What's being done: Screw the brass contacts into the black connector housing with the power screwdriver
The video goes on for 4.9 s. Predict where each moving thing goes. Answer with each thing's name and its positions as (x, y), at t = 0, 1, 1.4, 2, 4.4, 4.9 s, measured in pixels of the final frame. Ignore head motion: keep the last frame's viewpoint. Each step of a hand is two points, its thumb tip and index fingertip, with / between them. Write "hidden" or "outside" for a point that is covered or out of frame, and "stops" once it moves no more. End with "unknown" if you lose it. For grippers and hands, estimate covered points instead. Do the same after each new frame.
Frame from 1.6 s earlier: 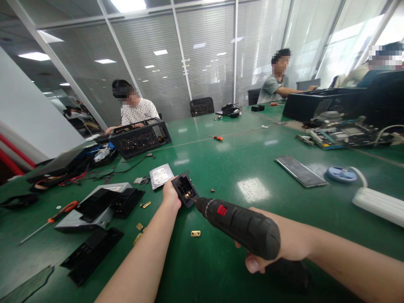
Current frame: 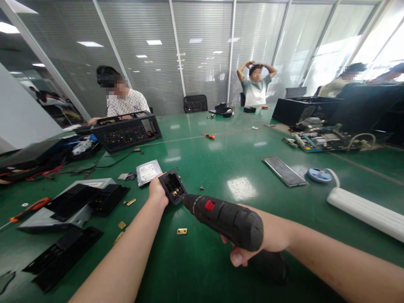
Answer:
right hand: (240, 285)/(236, 250) (238, 289)/(235, 255) (237, 286)/(237, 256) (237, 290)/(236, 262) unknown

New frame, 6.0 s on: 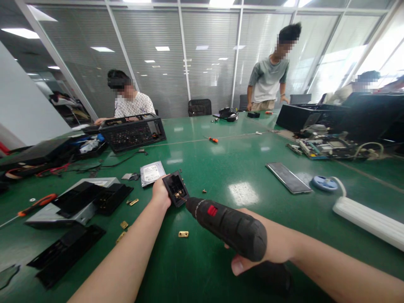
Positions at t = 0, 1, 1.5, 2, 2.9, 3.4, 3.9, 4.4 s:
right hand: (239, 296)/(230, 244) (239, 294)/(233, 243) (238, 293)/(234, 245) (238, 293)/(232, 244) (239, 295)/(230, 247) (242, 292)/(222, 247) (244, 300)/(244, 248) (241, 295)/(236, 248)

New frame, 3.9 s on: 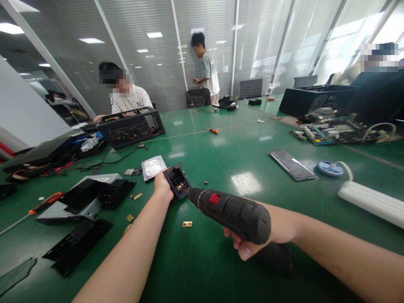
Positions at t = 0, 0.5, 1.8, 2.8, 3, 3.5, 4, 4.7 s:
right hand: (247, 284)/(247, 236) (245, 280)/(239, 236) (247, 281)/(243, 238) (252, 283)/(238, 243) (256, 285)/(238, 239) (257, 285)/(242, 239) (253, 284)/(241, 238) (248, 281)/(232, 240)

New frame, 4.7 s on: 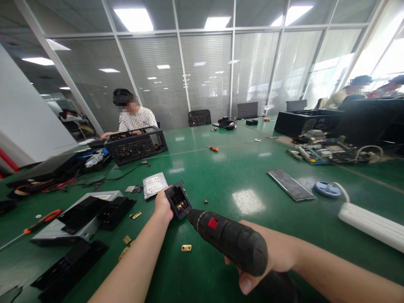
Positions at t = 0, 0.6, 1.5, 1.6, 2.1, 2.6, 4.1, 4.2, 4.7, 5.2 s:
right hand: outside/(234, 267) outside/(234, 266) outside/(244, 272) outside/(246, 274) outside/(245, 277) outside/(243, 273) outside/(244, 278) outside/(244, 279) outside/(242, 276) outside/(241, 275)

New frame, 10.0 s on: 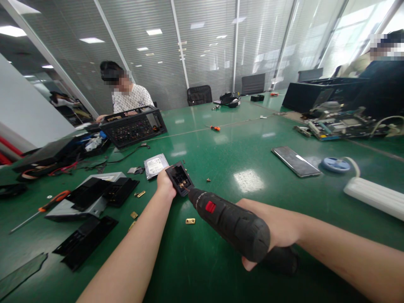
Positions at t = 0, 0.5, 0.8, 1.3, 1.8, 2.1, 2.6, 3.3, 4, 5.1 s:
black cordless power screwdriver: (232, 226) (232, 226) (232, 226) (231, 227) (231, 227) (236, 230) (234, 231) (243, 187) (247, 193) (233, 233)
left hand: (174, 167)/(177, 166) (174, 167)/(177, 165) (173, 167)/(177, 166) (174, 167)/(177, 166) (174, 167)/(177, 166) (173, 168)/(174, 168) (172, 165)/(172, 168) (166, 166)/(168, 165) (166, 164)/(170, 165) (170, 165)/(171, 166)
right hand: (256, 290)/(242, 246) (255, 290)/(242, 248) (256, 289)/(239, 247) (257, 290)/(243, 249) (253, 286)/(240, 245) (246, 252)/(226, 222) (247, 241)/(223, 219) (233, 209)/(221, 190) (240, 213)/(229, 202) (235, 242)/(219, 209)

